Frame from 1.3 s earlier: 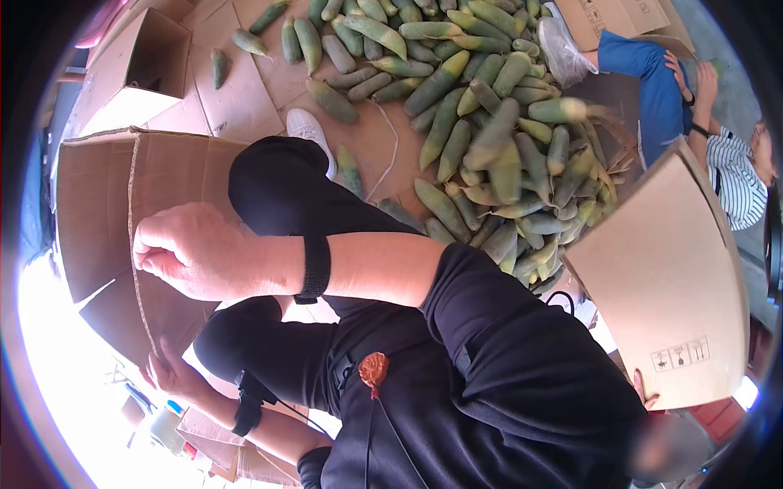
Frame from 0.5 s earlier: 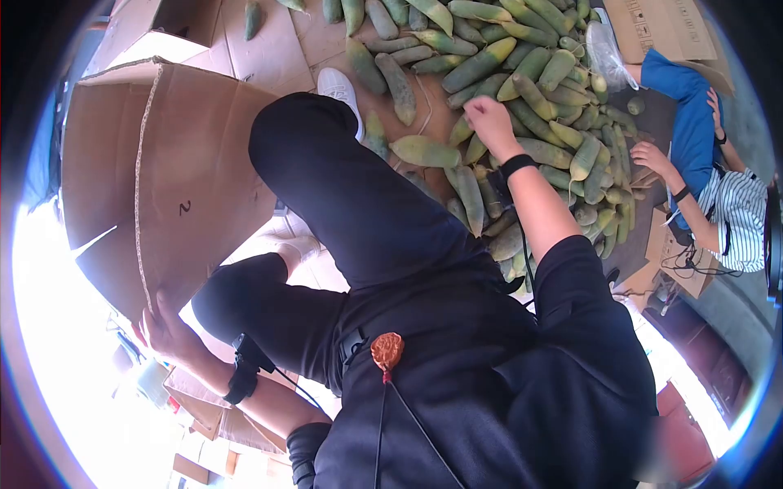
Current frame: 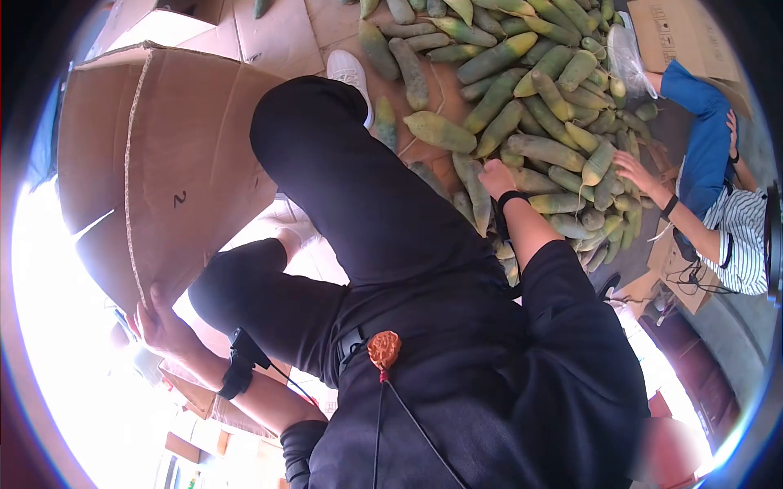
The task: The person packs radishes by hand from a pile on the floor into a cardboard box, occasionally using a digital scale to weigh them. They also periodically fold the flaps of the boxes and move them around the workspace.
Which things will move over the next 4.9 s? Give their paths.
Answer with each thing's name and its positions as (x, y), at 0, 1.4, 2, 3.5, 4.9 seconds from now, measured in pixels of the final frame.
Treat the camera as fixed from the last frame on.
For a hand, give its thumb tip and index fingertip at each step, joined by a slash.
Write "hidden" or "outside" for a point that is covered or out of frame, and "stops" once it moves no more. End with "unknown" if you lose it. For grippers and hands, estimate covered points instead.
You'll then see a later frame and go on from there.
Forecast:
right hand: (482, 172)/(486, 168) (445, 177)/(439, 168) (452, 175)/(447, 170) (275, 30)/(270, 22) (424, 140)/(422, 114)

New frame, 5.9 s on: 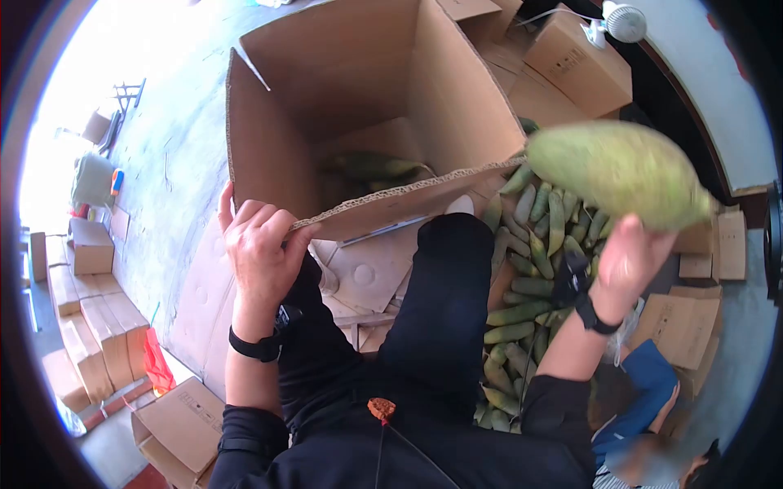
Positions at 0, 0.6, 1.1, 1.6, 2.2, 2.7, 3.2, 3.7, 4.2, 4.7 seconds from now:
large open cardboard box: (361, 128) (377, 148) (389, 158) (391, 156) (382, 150) (385, 143) (376, 130) (393, 142) (404, 160) (387, 147)
plump pale green radish: (618, 171) (415, 111) hidden hidden hidden (425, 158) stops
long green radish: hidden hidden (539, 369) (539, 369) (574, 314) (560, 330) (636, 235) (509, 185) hidden hidden
left hand: (312, 223)/(296, 221) (317, 223)/(297, 223) (301, 220)/(287, 219) (304, 221)/(289, 218) (285, 217)/(275, 220) (310, 222)/(294, 231) (314, 225)/(296, 227) (309, 226)/(289, 238) (312, 224)/(290, 227) (291, 214)/(273, 212)
right hand: (622, 213)/(664, 170) (463, 144)/(471, 112) (536, 263)/(537, 259) (511, 351)/(509, 351) (557, 322)/(560, 313) (558, 331)/(561, 323) (651, 285)/(666, 276) (545, 169)/(560, 164) (536, 333)/(541, 329) (518, 393)/(517, 396)

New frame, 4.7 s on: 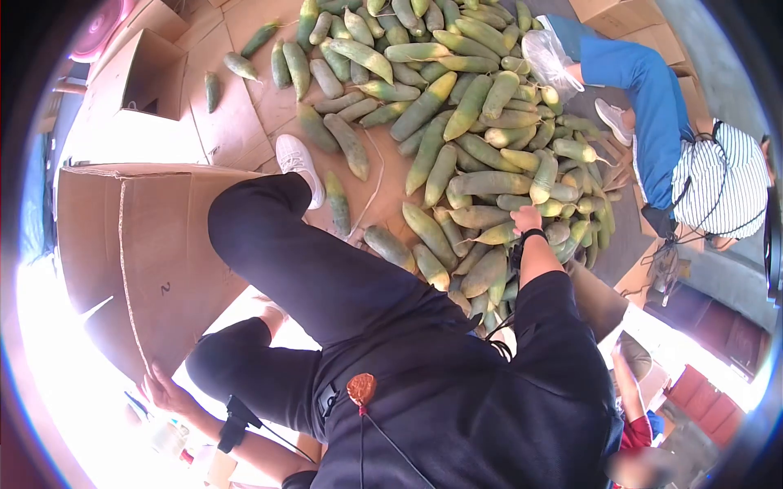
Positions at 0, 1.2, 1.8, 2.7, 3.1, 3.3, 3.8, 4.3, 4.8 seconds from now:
large open cardboard box: (141, 257) (105, 298) (122, 315) (133, 264) (136, 263) (137, 262) (135, 263) (119, 277) (114, 277)
green radish: (504, 232) (382, 140) hidden hidden hidden hidden hidden hidden hidden
dusty pale green radish: hidden hidden hidden (495, 181) (495, 181) (495, 181) (493, 181) (412, 151) (111, 119)
right hand: (513, 211)/(517, 213) (420, 124)/(426, 142) unknown

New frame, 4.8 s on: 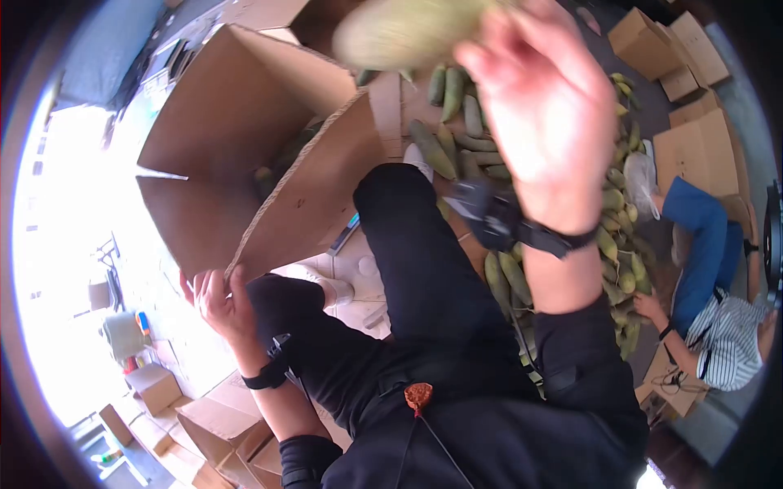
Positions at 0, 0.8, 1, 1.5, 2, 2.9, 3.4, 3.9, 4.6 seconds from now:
large open cardboard box: (257, 153) (271, 151) (272, 142) (266, 153) (258, 149) (273, 164) (272, 158) stops
dusty pale green radish: (410, 31) (305, 131) (305, 131) (305, 131) (305, 131) hidden hidden hidden hidden
long dark green radish: (432, 149) (432, 149) (432, 149) (439, 138) (448, 121) hidden hidden hidden hidden
green radish: hidden hidden hidden hidden hidden hidden hidden (556, 312) (532, 246)
right hand: (539, 25)/(531, 24) (488, 178)/(494, 173) (465, 185)/(475, 176) (437, 165)/(448, 163) (482, 132)/(477, 141) (376, 148)/(367, 153) (551, 238)/(548, 234) (567, 322)/(567, 319) (531, 255)/(531, 246)

